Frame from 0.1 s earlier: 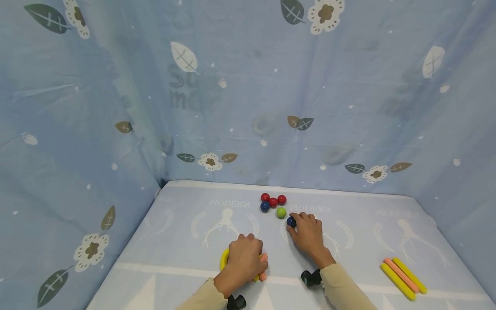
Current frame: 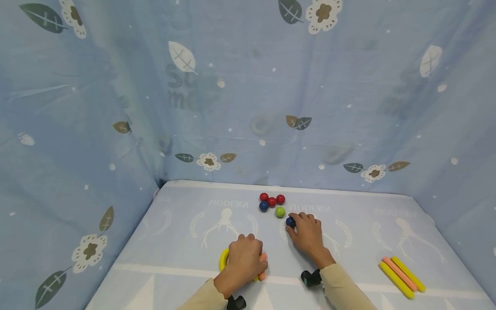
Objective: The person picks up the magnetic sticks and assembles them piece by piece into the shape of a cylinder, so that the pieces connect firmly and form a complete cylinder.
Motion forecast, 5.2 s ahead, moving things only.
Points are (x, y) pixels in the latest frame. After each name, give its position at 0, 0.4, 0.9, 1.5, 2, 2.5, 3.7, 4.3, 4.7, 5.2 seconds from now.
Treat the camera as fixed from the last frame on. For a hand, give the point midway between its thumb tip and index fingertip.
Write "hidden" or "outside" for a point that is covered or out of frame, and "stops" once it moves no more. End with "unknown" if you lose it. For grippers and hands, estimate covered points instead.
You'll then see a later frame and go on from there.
blue magnetic ball: (291, 222) (287, 225) (286, 239) (287, 253) (287, 259) (285, 263) (285, 264) (281, 267) (276, 272) (274, 275)
pink curved magnetic stick: (263, 266) (263, 266) (267, 265) (272, 267) (273, 268) (273, 268) (274, 269) (272, 275) (268, 282) (268, 285)
left hand: (259, 262) (260, 262) (264, 262) (269, 269) (269, 269) (270, 271) (273, 270) (269, 278) (265, 285) (265, 287)
right hand: (287, 222) (282, 226) (280, 240) (282, 256) (280, 262) (279, 265) (278, 266) (275, 270) (270, 263) (255, 258)

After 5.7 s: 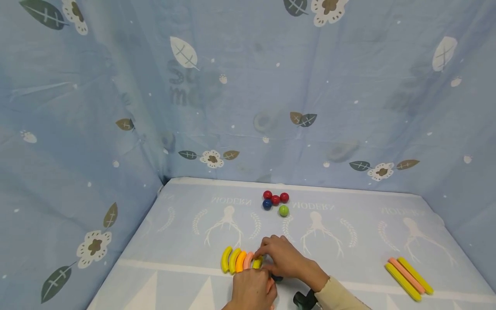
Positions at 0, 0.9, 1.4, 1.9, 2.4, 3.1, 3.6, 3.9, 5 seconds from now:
pink curved magnetic stick: (270, 287) (270, 288) (268, 288) (265, 286) (265, 288) (262, 302) stops
yellow curved magnetic stick: (257, 263) (262, 259) (278, 251) (288, 259) (285, 262) (277, 259) (275, 259) (274, 260) (270, 262)
green magnetic ball: (284, 210) (284, 210) (284, 210) (284, 210) (284, 210) (284, 210) (284, 210) (284, 210) (282, 224)
left hand: (267, 286) (269, 290) (266, 289) (262, 287) (262, 287) (266, 263) (270, 265) (267, 264) (265, 266)
right hand: (255, 266) (263, 260) (278, 255) (288, 261) (285, 264) (275, 262) (271, 262) (274, 246) (278, 227)

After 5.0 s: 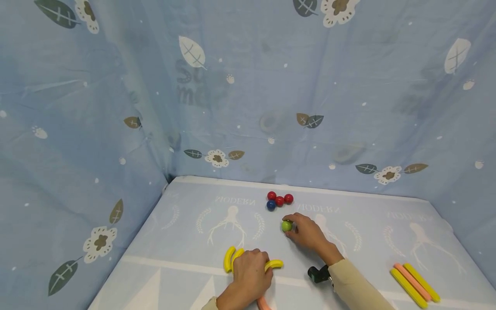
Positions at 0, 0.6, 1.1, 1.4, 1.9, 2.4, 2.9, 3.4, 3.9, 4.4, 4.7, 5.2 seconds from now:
blue magnetic ball: hidden hidden hidden hidden hidden hidden hidden (261, 299) (261, 301) (262, 302) (264, 304) (264, 309)
yellow curved magnetic stick: (274, 263) (271, 262) (270, 264) (267, 267) (266, 272) (263, 274) (263, 272) (261, 273) (260, 274) (261, 274) (262, 277) (251, 299)
green magnetic ball: (286, 226) (288, 254) (287, 262) (285, 265) (282, 271) (280, 271) (281, 270) (277, 268) (275, 266) (274, 266) (274, 268) (270, 271)
pink curved magnetic stick: (252, 260) (252, 260) (252, 260) (252, 260) (252, 260) (251, 257) (255, 256) (272, 245) (290, 251) (291, 259) (288, 259) (283, 259)
left hand: (268, 268) (266, 267) (265, 268) (263, 271) (261, 276) (259, 281) (260, 281) (258, 282) (256, 285) (257, 285) (258, 286) (258, 257)
right hand: (282, 228) (283, 257) (282, 265) (279, 266) (262, 252) (246, 259) (254, 258) (276, 247) (295, 254) (294, 264) (292, 263) (285, 262)

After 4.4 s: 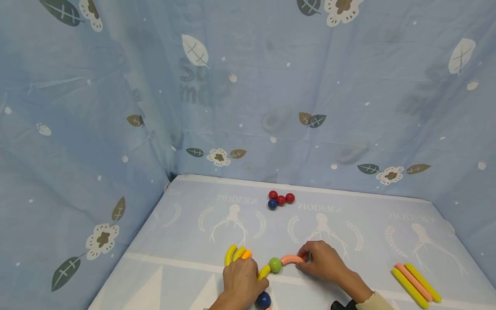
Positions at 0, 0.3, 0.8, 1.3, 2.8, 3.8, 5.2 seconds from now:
yellow curved magnetic stick: (263, 272) (265, 276) (251, 299) stops
green magnetic ball: (275, 265) (275, 266) (271, 269) (264, 275) hidden hidden hidden
pink curved magnetic stick: (292, 258) (290, 258) (284, 258) (277, 256) (271, 268) stops
blue magnetic ball: (272, 204) (272, 204) (272, 204) (272, 204) (272, 211) (280, 243) (282, 268)
left hand: (258, 283) (259, 284) (260, 255) (271, 257) (266, 272) stops
right hand: (296, 263) (293, 262) (286, 261) (274, 258) (268, 214) (276, 244) unknown

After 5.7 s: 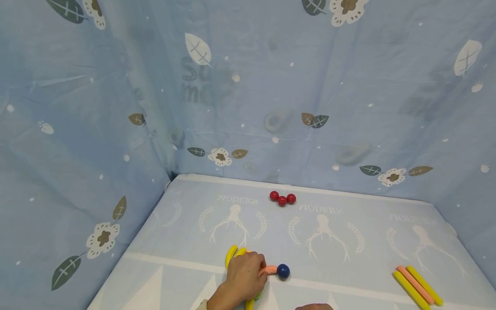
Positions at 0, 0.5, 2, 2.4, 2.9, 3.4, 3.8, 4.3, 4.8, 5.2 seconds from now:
blue magnetic ball: hidden hidden hidden hidden hidden hidden (310, 307) (310, 294) stops
pink curved magnetic stick: hidden hidden (292, 303) (293, 306) (298, 302) (302, 295) (309, 280) (308, 271) stops
yellow curved magnetic stick: (250, 305) (248, 307) hidden hidden hidden hidden outside (290, 301) stops
green magnetic ball: hidden hidden hidden hidden hidden (264, 306) (274, 295) (274, 285) stops
pink curved magnetic stick: (269, 270) (268, 275) (269, 280) (268, 282) (272, 279) (277, 277) (282, 268) (281, 260) stops
blue magnetic ball: (283, 271) (283, 281) (284, 290) (284, 293) (287, 286) (291, 280) (296, 268) (293, 258) stops
yellow straight magnetic stick: (412, 291) (412, 291) (412, 291) (412, 291) (412, 291) (412, 291) (412, 291) (412, 291) (412, 291) (407, 282)
left hand: (263, 274) (264, 277) (265, 285) (265, 287) (267, 283) (271, 284) (277, 275) (276, 263) (278, 261) (285, 250)
right hand: outside outside outside outside (291, 296) (298, 289) (302, 275) (302, 264) (374, 261) (406, 286)

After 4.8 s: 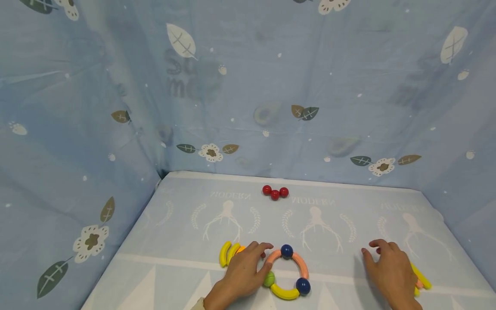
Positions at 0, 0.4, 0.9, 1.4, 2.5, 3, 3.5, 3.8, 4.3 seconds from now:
yellow straight magnetic stick: (416, 292) (397, 272) (397, 274) (375, 276) (290, 237) stops
pink straight magnetic stick: (419, 283) (419, 283) (419, 283) (419, 283) (419, 283) (419, 283) (402, 271) (396, 268) hidden
left hand: (271, 256) (278, 245) (286, 253) (286, 253) (285, 251) (285, 252) (286, 252) (283, 248) (276, 236)
right hand: (366, 251) (396, 273) (402, 284) (374, 284) (286, 246) (288, 246) (366, 252) (399, 271) unknown

